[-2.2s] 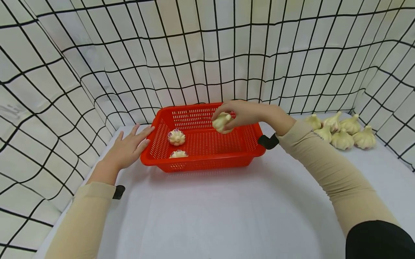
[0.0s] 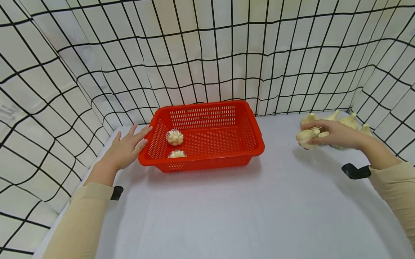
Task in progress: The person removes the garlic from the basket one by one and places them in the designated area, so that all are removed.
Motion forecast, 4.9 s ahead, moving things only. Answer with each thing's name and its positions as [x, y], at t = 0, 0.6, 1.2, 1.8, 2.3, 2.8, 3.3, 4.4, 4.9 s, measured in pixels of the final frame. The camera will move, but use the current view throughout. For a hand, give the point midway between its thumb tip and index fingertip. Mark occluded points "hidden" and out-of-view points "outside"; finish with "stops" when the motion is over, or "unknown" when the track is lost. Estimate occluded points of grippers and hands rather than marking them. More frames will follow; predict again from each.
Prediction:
cream garlic bulb: [308, 138] [325, 148] [331, 152] stops
right hand: [295, 135] [312, 144] [317, 148] [318, 145] [324, 146] [324, 137] [304, 124] [232, 116] [205, 120]

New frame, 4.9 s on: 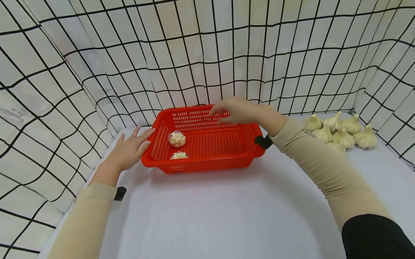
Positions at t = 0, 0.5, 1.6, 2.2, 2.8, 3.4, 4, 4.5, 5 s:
purple-tinged garlic bulb: [179, 155] [179, 155] [179, 155] [178, 155] [194, 151] [197, 152] [200, 145] [199, 130] [218, 127]
right hand: [206, 121] [188, 134] [171, 153] [170, 159] [183, 153] [181, 153] [185, 147] [188, 135] [207, 131]

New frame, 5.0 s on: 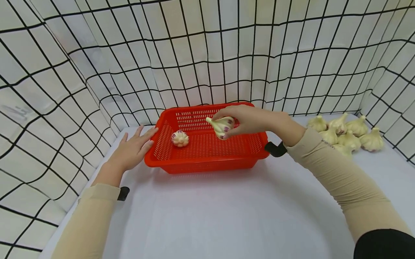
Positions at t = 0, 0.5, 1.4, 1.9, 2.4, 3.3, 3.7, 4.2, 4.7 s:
purple-tinged garlic bulb: [222, 127] [244, 130] [285, 131] [311, 132] [337, 134] [381, 142] [375, 152] [368, 154] [364, 154]
right hand: [211, 131] [232, 133] [273, 132] [298, 133] [326, 135] [367, 140] [364, 151] [354, 154] [351, 153]

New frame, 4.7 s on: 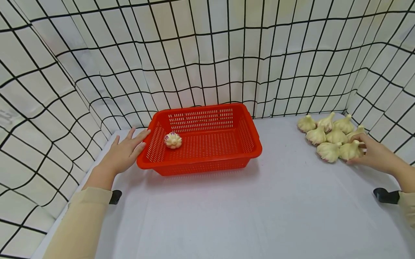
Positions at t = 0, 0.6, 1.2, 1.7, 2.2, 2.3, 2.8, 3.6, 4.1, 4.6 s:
right hand: [339, 151] [338, 151] [344, 144] [336, 137] [313, 124] [307, 120] [272, 109] [215, 108] [189, 111] [176, 123]

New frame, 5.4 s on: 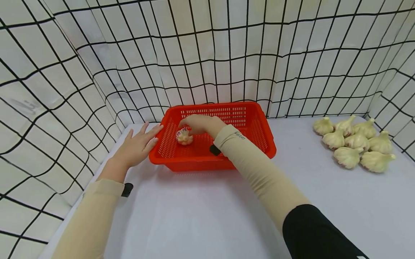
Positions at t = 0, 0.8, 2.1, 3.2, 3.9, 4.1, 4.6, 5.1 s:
white garlic bulb: [184, 136] [195, 139] [204, 125] [219, 119] [242, 118] [250, 118] [280, 122] [303, 123]
right hand: [176, 133] [183, 139] [195, 127] [211, 122] [237, 122] [245, 123] [273, 127] [298, 130]

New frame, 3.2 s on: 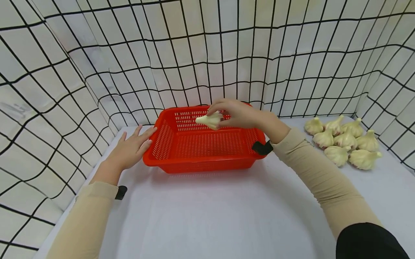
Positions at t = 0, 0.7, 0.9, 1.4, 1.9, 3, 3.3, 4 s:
white garlic bulb: [211, 120] [233, 118] [242, 119] [271, 122] [293, 123] [356, 116] [372, 119] [395, 132]
right hand: [204, 124] [229, 123] [237, 124] [264, 127] [287, 130] [351, 119] [367, 119] [393, 132]

